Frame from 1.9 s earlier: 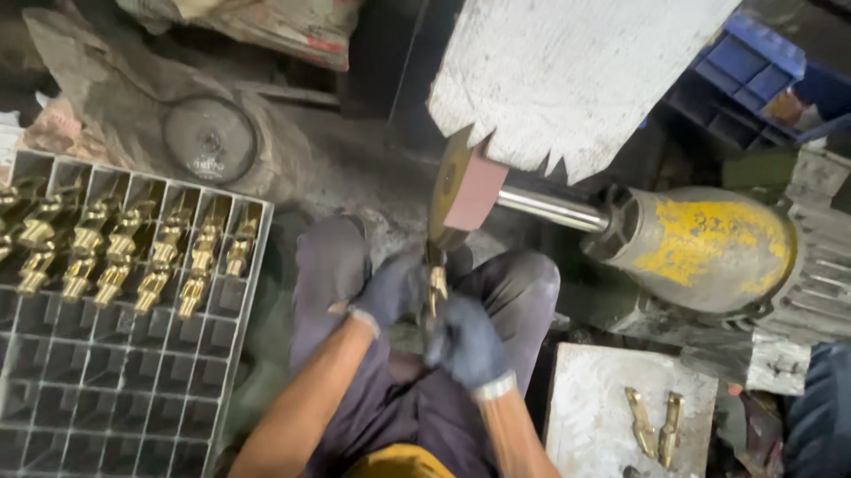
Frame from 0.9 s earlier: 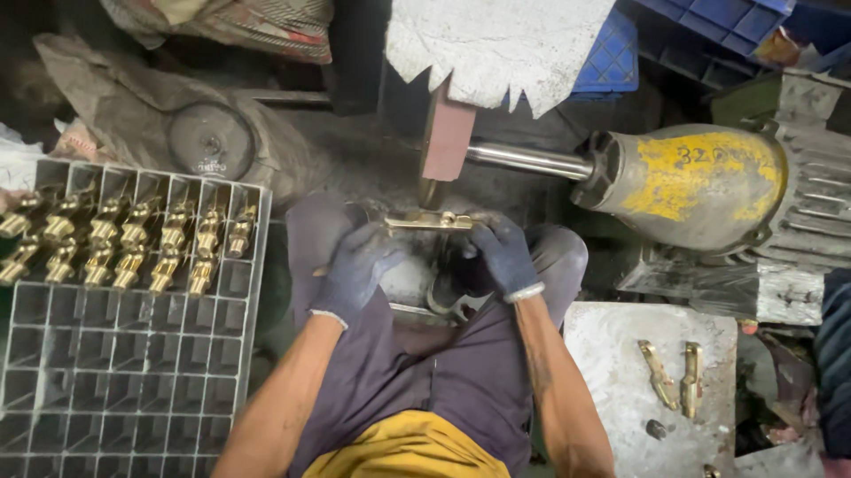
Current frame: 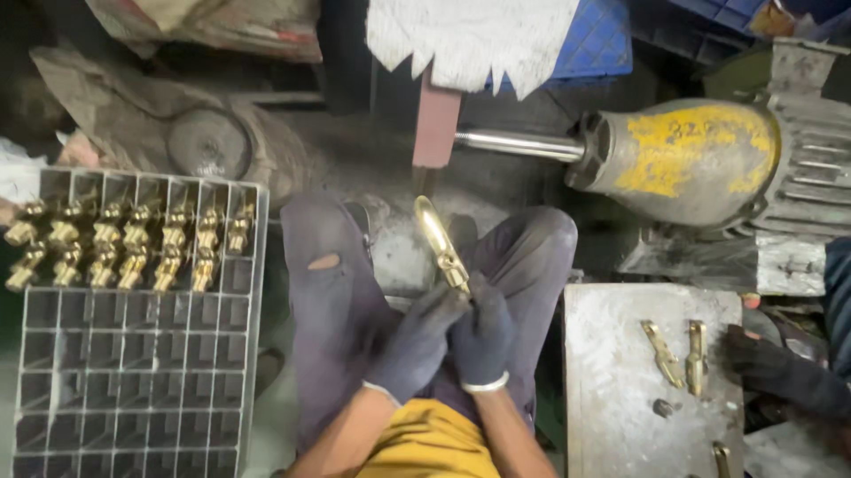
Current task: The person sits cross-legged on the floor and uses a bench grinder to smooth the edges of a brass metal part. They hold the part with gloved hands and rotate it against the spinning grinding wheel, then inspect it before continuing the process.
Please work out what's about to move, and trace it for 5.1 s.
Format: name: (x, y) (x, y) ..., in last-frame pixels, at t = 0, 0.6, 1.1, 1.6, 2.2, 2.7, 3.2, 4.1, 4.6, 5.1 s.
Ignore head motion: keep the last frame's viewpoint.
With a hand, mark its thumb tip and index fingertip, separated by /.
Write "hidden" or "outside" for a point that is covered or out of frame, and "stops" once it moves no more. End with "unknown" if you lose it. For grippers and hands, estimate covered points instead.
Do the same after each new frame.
brass lever-shaped part: (443, 248) (438, 283) (414, 209) (410, 198) (286, 323) (197, 297) hidden hidden (242, 282) (242, 282)
brass lever-shaped part: (662, 355) (662, 355) (662, 355) (662, 355) (662, 355) (662, 355) (662, 355) (668, 373) (514, 319) (492, 315)
left hand: (448, 318)/(456, 304) (378, 297)/(394, 276) (370, 200)/(377, 208) (375, 181)/(378, 200) (242, 359)/(250, 342) (209, 328)/(222, 324) (275, 282)/(267, 274) (468, 319)/(474, 288) (470, 306)/(477, 289) (457, 308)/(476, 289)
right hand: (465, 302)/(475, 281) (550, 271)/(501, 229) (504, 213)/(471, 205) (490, 195)/(459, 202) (476, 265)/(477, 225) (476, 274)/(485, 237) (477, 278)/(493, 242) (681, 381)/(671, 376) (524, 346)/(550, 310) (499, 346)/(500, 294)

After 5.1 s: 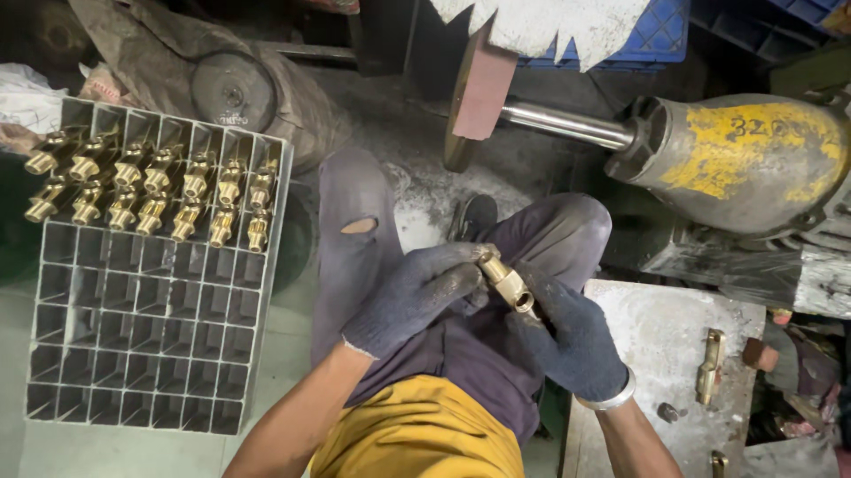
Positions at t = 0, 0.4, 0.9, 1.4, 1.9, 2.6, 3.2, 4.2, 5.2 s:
brass lever-shaped part: (509, 285) (499, 303) (495, 299) (473, 190) (468, 178) (457, 238) (459, 184) (465, 331) (430, 158)
left hand: (473, 275)/(495, 259) (469, 280)/(487, 259) (475, 288)/(484, 266) (446, 206)/(458, 203) (438, 191)/(446, 197) (449, 224)/(461, 213) (440, 192)/(447, 199) (447, 226)/(455, 230) (436, 159)/(465, 177)
right hand: (513, 318)/(519, 265) (529, 321)/(498, 308) (501, 326)/(524, 267) (504, 219)/(492, 176) (480, 200)/(470, 203) (491, 252)/(498, 209) (486, 189)/(487, 193) (510, 325)/(470, 312) (461, 209)/(447, 202)

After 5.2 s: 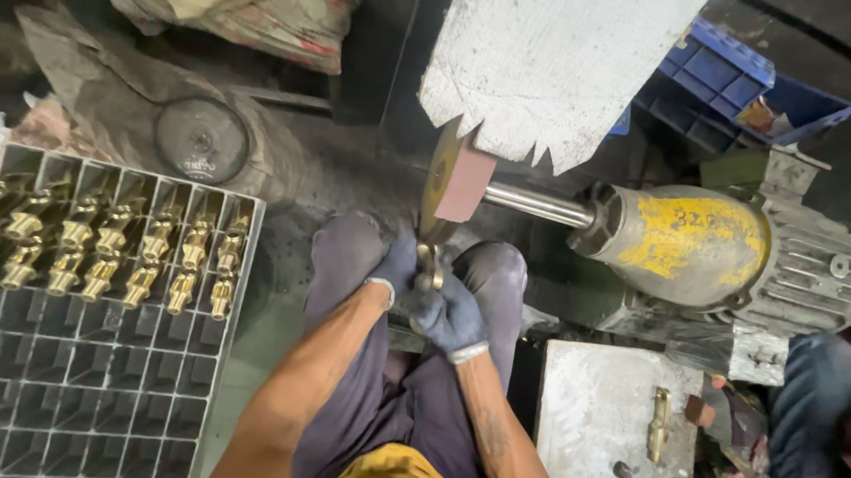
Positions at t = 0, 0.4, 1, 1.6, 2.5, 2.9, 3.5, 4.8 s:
brass lever-shaped part: (431, 263) (431, 254) (420, 264) (422, 301) (424, 253) (416, 261) (462, 380) (425, 268)
left hand: (415, 217)/(441, 236) (414, 214)/(437, 231) (405, 227)/(426, 241) (411, 246)/(433, 271) (411, 223)/(433, 236) (401, 236)/(415, 248) (459, 300)/(475, 303) (415, 235)/(433, 258)
right hand: (440, 276)/(427, 267) (437, 257)/(428, 250) (433, 280)/(420, 267) (434, 337)/(416, 306) (438, 260)/(422, 245) (427, 273)/(415, 263) (475, 461)/(454, 398) (431, 292)/(421, 286)

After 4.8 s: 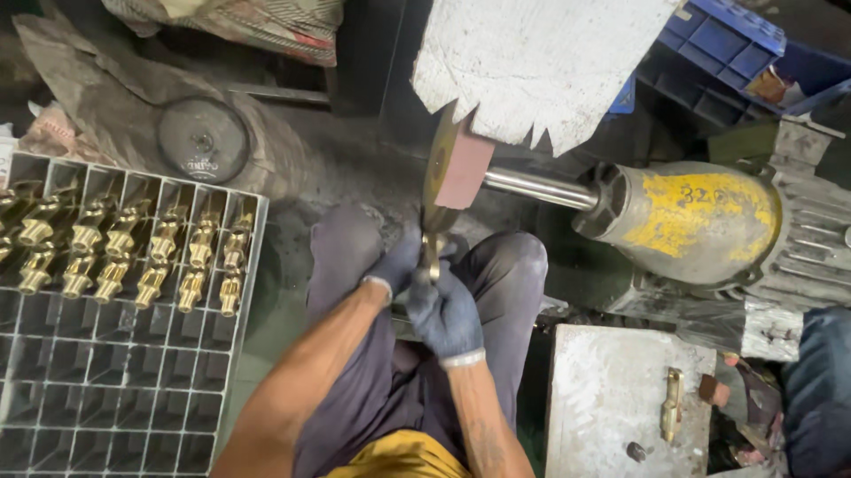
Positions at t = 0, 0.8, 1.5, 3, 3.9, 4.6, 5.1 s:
brass lever-shaped part: (432, 255) (429, 248) (443, 332) (436, 255) (435, 250) stops
left hand: (421, 224)/(439, 246) (410, 212)/(434, 243) (391, 296)/(402, 275) (389, 255)/(394, 254) (395, 243)/(400, 250) (393, 237)/(401, 232) (391, 241)/(396, 236)
right hand: (439, 276)/(429, 271) (435, 247)/(435, 249) (524, 367)/(483, 366) (475, 267)/(471, 254) (475, 260)/(466, 267) (476, 252)/(470, 258) (473, 251)/(468, 256)

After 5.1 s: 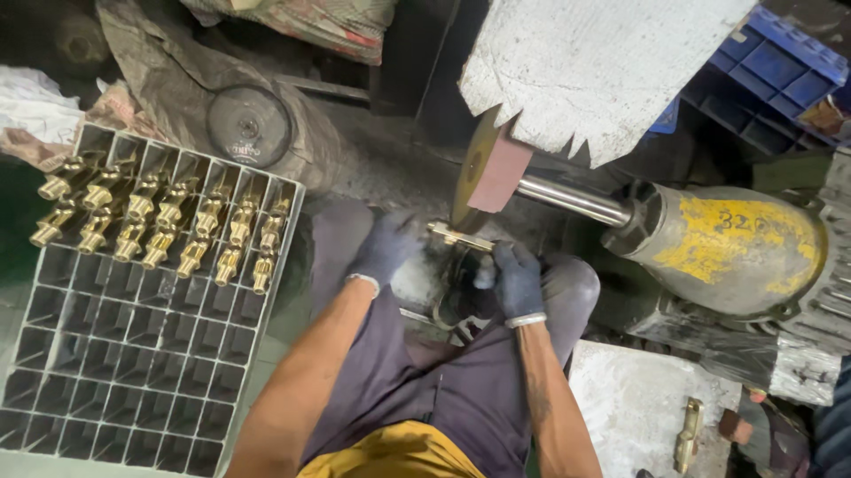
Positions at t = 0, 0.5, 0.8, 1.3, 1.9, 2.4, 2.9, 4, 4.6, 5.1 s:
brass lever-shaped part: (460, 238) (479, 286) (507, 308) (532, 327) (448, 258) (447, 242) (464, 265) (477, 240) (467, 231) (480, 243)
left hand: (420, 231)/(425, 227) (418, 277)/(428, 269) (451, 354)/(454, 335) (464, 377)/(477, 354) (409, 249)/(422, 223) (429, 198)/(430, 192) (408, 244)/(424, 227) (427, 229)/(431, 224) (421, 224)/(423, 221) (413, 244)/(424, 228)
right hand: (499, 246)/(494, 251) (529, 296)/(518, 284) (524, 349)/(510, 323) (501, 369)/(500, 350) (472, 287)/(476, 265) (455, 269)/(450, 278) (495, 294)/(489, 287) (516, 243)/(508, 242) (511, 233)/(503, 246) (525, 254)/(518, 255)

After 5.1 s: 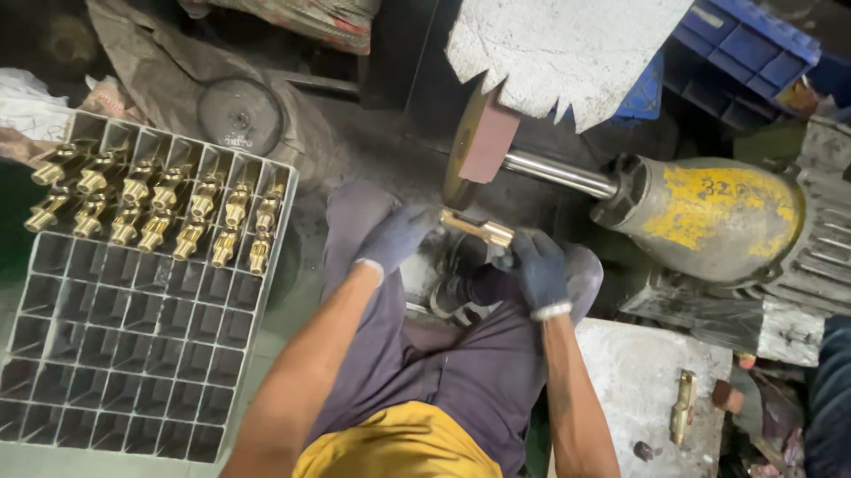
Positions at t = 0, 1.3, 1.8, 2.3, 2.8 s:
brass lever-shaped part: (476, 228) (481, 310) (458, 244) (440, 245) (444, 240)
left hand: (411, 232)/(422, 217) (473, 280)/(493, 264) (452, 248)/(453, 238) (447, 220)/(448, 221) (428, 225)/(435, 225)
right hand: (520, 237)/(513, 239) (460, 352)/(466, 321) (436, 251)/(439, 237) (414, 276)/(421, 270) (444, 249)/(439, 259)

